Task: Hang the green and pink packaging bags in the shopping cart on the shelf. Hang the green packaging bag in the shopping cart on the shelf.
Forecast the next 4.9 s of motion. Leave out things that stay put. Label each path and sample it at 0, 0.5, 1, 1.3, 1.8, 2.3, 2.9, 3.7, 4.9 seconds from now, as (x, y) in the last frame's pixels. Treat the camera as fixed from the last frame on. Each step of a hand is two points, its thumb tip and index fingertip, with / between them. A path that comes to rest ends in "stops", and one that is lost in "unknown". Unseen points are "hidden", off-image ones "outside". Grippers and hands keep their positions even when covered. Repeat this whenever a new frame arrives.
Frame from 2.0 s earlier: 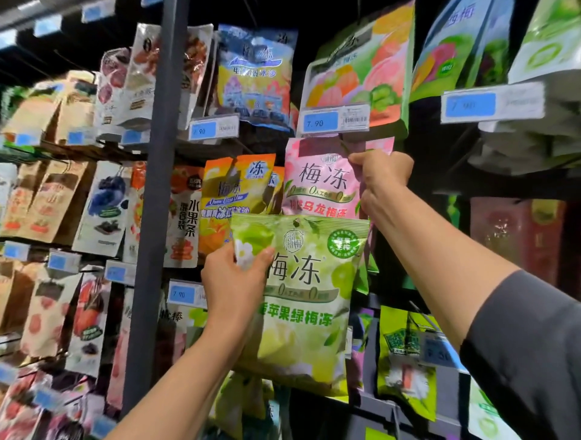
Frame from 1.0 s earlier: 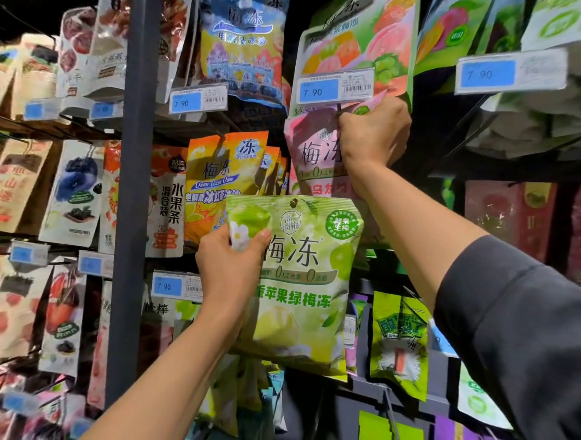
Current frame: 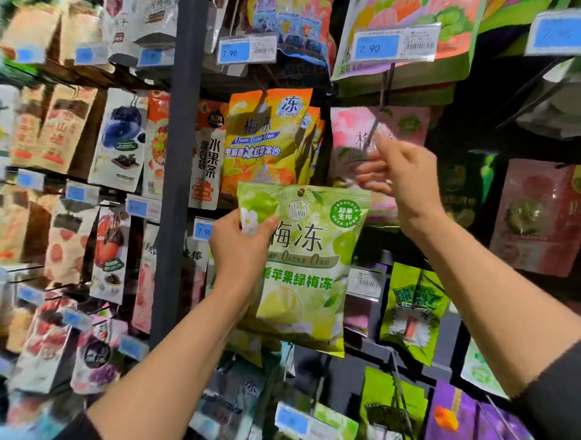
light green plum jelly bag: (298, 265) (229, 351) (217, 311) (222, 304) (227, 302) (242, 294) (248, 292) hidden hidden
left hand: (279, 210)/(261, 229) (191, 289)/(188, 288) (191, 266)/(195, 224) (197, 266)/(203, 228) (202, 272)/(202, 229) (204, 284)/(201, 232) (210, 291)/(206, 236) unknown
right hand: (370, 137)/(368, 157) (244, 285)/(245, 287) (226, 264)/(234, 269) (236, 257)/(241, 256) (246, 256)/(252, 258) (249, 277)/(276, 275) (272, 292)/(293, 285) unknown

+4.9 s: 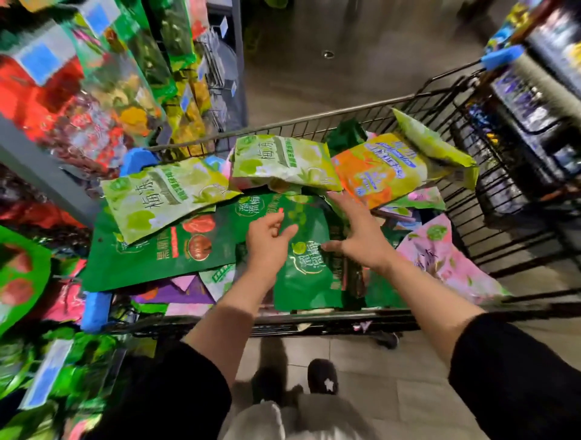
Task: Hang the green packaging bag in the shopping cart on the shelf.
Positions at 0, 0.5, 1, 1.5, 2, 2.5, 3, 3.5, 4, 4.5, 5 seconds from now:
dark green plum pouch: (307, 254) (298, 197) (223, 219) (216, 247) (221, 245) (183, 236) outside hidden hidden hidden hidden
light green plum jelly bag: (283, 163) (277, 163) (270, 163) (279, 186) (285, 191) (277, 167) outside hidden hidden hidden hidden
left hand: (294, 229)/(282, 216) (277, 178)/(227, 165) (199, 199)/(185, 204) (192, 234)/(176, 257) (192, 240)/(184, 248) (157, 238)/(144, 237) unknown
right hand: (320, 245)/(329, 195) (324, 158)/(323, 150) (280, 143)/(278, 139) (254, 182)/(270, 157) (258, 186)/(258, 171) (251, 144)/(258, 144) outside unknown

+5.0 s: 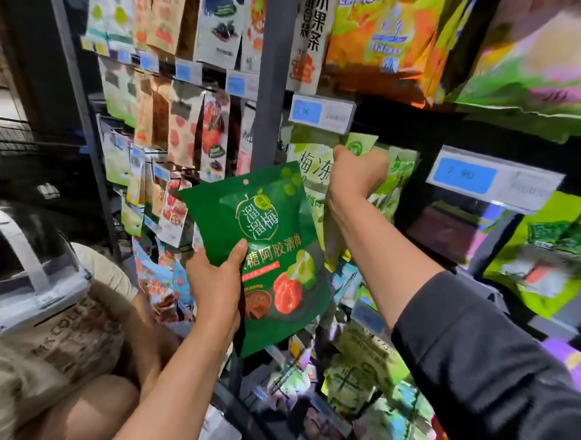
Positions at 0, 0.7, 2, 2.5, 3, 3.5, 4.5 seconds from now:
dark green plum pouch: (263, 254) (250, 247) (282, 262) outside hidden outside outside
light green plum jelly bag: (322, 191) (314, 186) (356, 182) (356, 182) (356, 182) (356, 182) hidden
left hand: (249, 230)/(233, 234) (237, 232)/(233, 231) (265, 244)/(260, 233) (566, 216)/(572, 192) unknown
right hand: (338, 149)/(353, 162) (331, 153)/(336, 165) (368, 203)/(368, 217) outside unknown

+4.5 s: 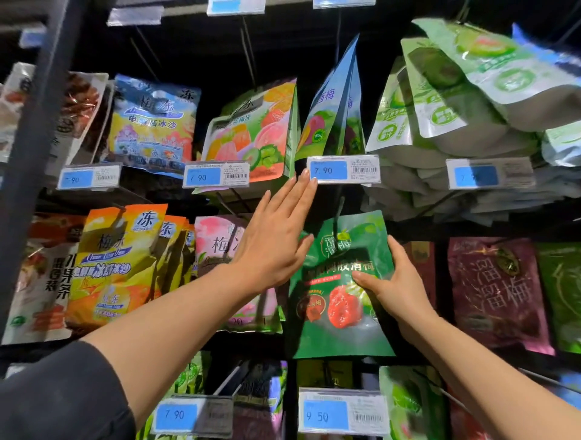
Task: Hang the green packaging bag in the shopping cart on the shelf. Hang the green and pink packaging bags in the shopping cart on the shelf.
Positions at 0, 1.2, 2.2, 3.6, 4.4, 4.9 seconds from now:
dark green plum pouch: (343, 283) hidden hidden hidden (323, 289) (323, 289)
light green plum jelly bag: hidden hidden hidden hidden (491, 404) (372, 323)

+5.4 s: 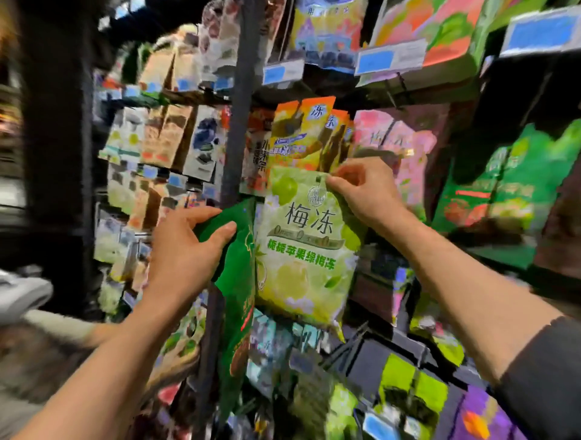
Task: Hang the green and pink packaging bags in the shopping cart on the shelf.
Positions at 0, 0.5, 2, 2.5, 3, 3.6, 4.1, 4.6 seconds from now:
dark green plum pouch: (234, 299) (199, 331) (219, 332) (335, 270) (519, 175) (519, 177) (521, 183) (541, 183)
light green plum jelly bag: (307, 247) (233, 289) (232, 256) stops
left hand: (241, 223)/(238, 217) (197, 272)/(200, 272) (217, 275)/(220, 272) (288, 188)/(286, 176) (478, 114)/(515, 41) (480, 119)/(543, 31) (468, 126)/(529, 41) (578, 281)/outside
right hand: (326, 177)/(325, 184) (266, 249)/(265, 255) (235, 272)/(237, 268) (371, 184)/(374, 186) outside outside (552, 110)/(557, 107) outside

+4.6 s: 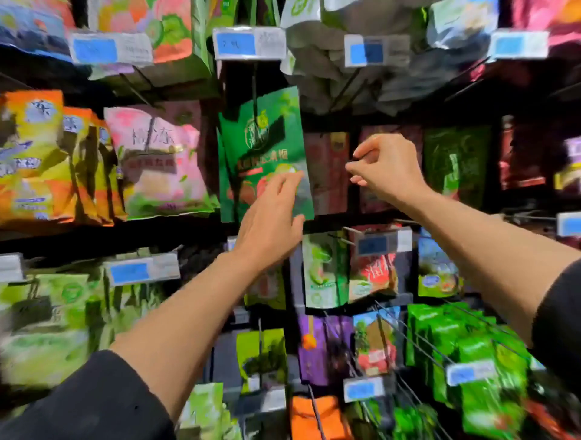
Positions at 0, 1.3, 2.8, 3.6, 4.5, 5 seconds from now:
dark green plum pouch: hidden outside outside outside outside (78, 271)
pink plum jelly bag: hidden outside outside outside (230, 254) (127, 127)
left hand: (302, 216)/(300, 172) outside outside (562, 433)/(503, 401) (23, 408)/outside (14, 242)/outside
right hand: (348, 168)/(352, 161) outside outside outside (249, 175)/(249, 171) (144, 94)/(146, 95)

